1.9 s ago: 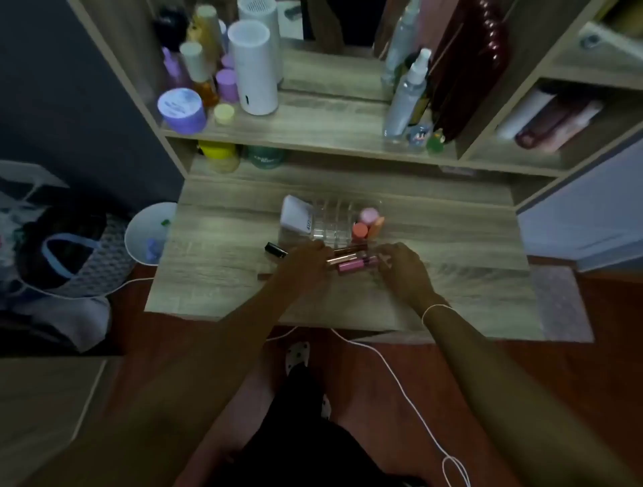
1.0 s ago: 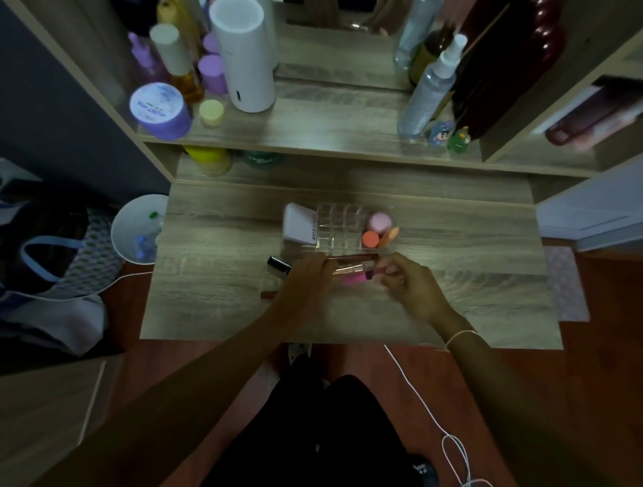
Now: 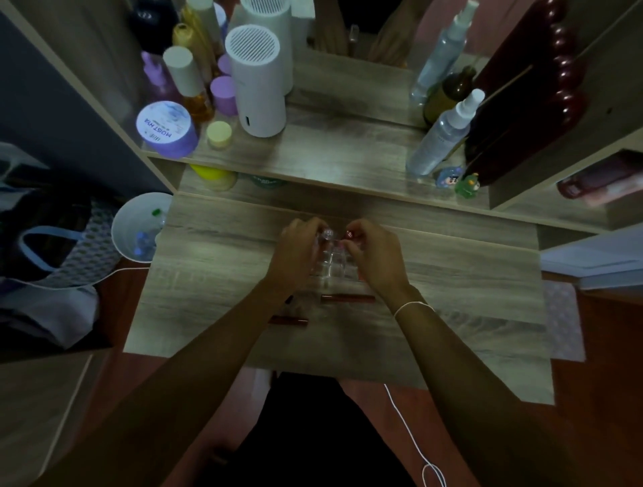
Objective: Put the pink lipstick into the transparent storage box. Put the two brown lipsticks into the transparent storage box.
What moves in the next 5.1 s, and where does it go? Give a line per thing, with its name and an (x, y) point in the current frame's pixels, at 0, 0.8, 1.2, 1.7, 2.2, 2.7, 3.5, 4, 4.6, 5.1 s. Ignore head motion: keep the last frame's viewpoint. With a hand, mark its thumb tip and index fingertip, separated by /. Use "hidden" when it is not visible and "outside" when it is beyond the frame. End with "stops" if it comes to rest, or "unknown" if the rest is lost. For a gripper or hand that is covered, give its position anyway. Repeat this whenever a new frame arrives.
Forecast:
brown lipstick: (288, 321) (288, 321) (288, 321) (289, 324) (289, 319) (303, 294) (314, 283) (316, 281) (318, 244) (321, 255)
brown lipstick: (348, 298) (348, 298) (348, 298) (348, 298) (341, 301) (355, 294) (382, 244) (368, 239) (361, 237) (361, 236)
left hand: (320, 240)/(324, 230) (328, 242)/(324, 223) (314, 257)/(300, 222) (290, 328)/(282, 315) (298, 327)/(301, 324) (324, 315)/(323, 284) (309, 266)/(320, 268) (317, 280)/(325, 264) (321, 250)/(320, 238) (328, 256)/(329, 248)
right hand: (344, 244)/(346, 232) (342, 246)/(345, 232) (352, 260)/(362, 243) (357, 311)/(358, 292) (354, 318)/(354, 309) (361, 308)/(361, 297) (384, 248)/(384, 239) (372, 241)/(371, 232) (360, 245)/(358, 236) (361, 247)/(360, 231)

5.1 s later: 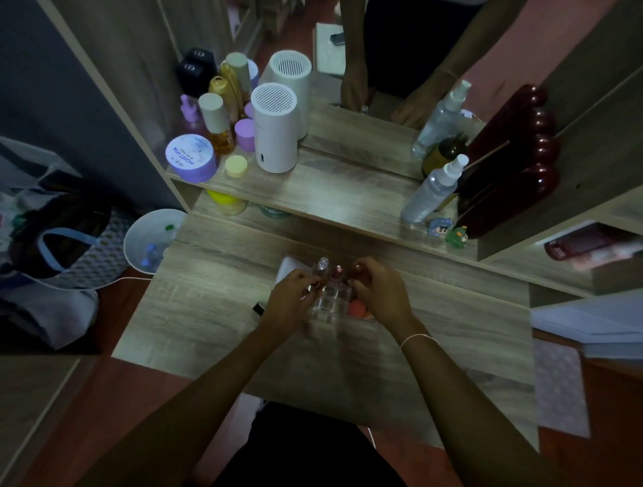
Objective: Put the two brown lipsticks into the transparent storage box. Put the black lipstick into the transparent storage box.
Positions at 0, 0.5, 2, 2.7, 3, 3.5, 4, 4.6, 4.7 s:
brown lipstick: (312, 285) (314, 290) (330, 280) stops
black lipstick: (259, 309) (259, 309) (259, 309) (269, 313) (309, 331) (351, 288) (349, 285) (344, 283) (344, 283)
left hand: (319, 287)/(321, 279) (313, 289)/(317, 285) (265, 291)/(270, 277) (239, 330)/(238, 299) (245, 328)/(245, 298) (272, 331)/(273, 303) (272, 332)/(274, 301) (280, 334)/(277, 291) (290, 332)/(289, 289)
right hand: (353, 283)/(353, 267) (370, 291)/(376, 267) (325, 315)/(325, 310) (264, 320)/(270, 307) (290, 342)/(298, 333) (333, 297)/(337, 286) (332, 296)/(332, 285) (338, 300)/(339, 290) (337, 302)/(340, 293)

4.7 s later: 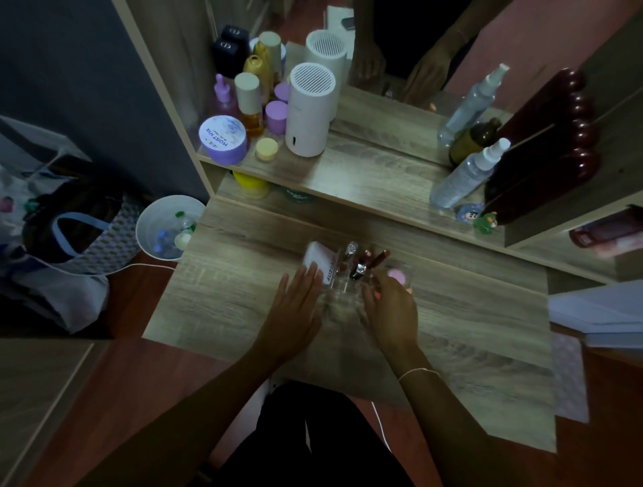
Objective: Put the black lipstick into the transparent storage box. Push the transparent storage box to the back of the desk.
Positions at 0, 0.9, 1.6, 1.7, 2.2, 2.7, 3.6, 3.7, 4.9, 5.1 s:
transparent storage box: (354, 276) (354, 276) (354, 276) (354, 276) (354, 276) (354, 276) (354, 276) (354, 276) (420, 290) (432, 289)
left hand: (319, 314)/(318, 273) (345, 291)/(349, 262) (336, 287)/(335, 255) (323, 287)/(316, 252) (304, 313)/(292, 282) (302, 310)/(295, 279) (337, 319)/(333, 288) (349, 323)/(344, 293) (403, 307)/(394, 283) (410, 305)/(401, 283)
right hand: (366, 286)/(369, 277) (360, 298)/(365, 270) (370, 294)/(375, 268) (389, 286)/(396, 266) (378, 336)/(404, 311) (373, 328)/(400, 306) (412, 342)/(435, 320) (424, 346)/(446, 324) (488, 330)/(495, 312) (496, 328)/(503, 310)

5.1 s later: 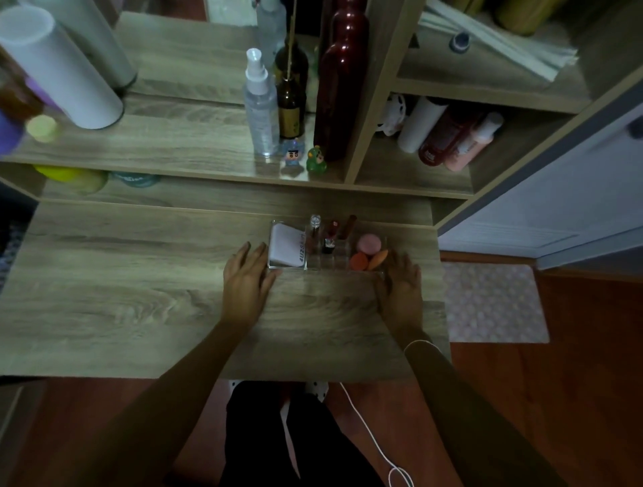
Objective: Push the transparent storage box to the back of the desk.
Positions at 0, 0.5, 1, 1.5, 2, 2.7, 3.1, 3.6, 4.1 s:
brown lipstick: (312, 242) (312, 242) (312, 242) (312, 242) (312, 242) (316, 239) (325, 230) stops
transparent storage box: (328, 248) (337, 240) stops
left hand: (277, 270)/(268, 248) (287, 261)/(280, 242) (289, 266)/(272, 235) (298, 287)/(281, 255) (299, 290)/(280, 256) (322, 271)/(314, 235) (325, 237)/(320, 225) stops
right hand: (377, 272)/(386, 252) (387, 263)/(394, 245) (389, 266)/(400, 244) (375, 279)/(393, 254) (374, 281)/(393, 255) (375, 280)/(392, 255) (373, 281)/(392, 256) (369, 283)/(397, 260) (368, 284)/(397, 261)

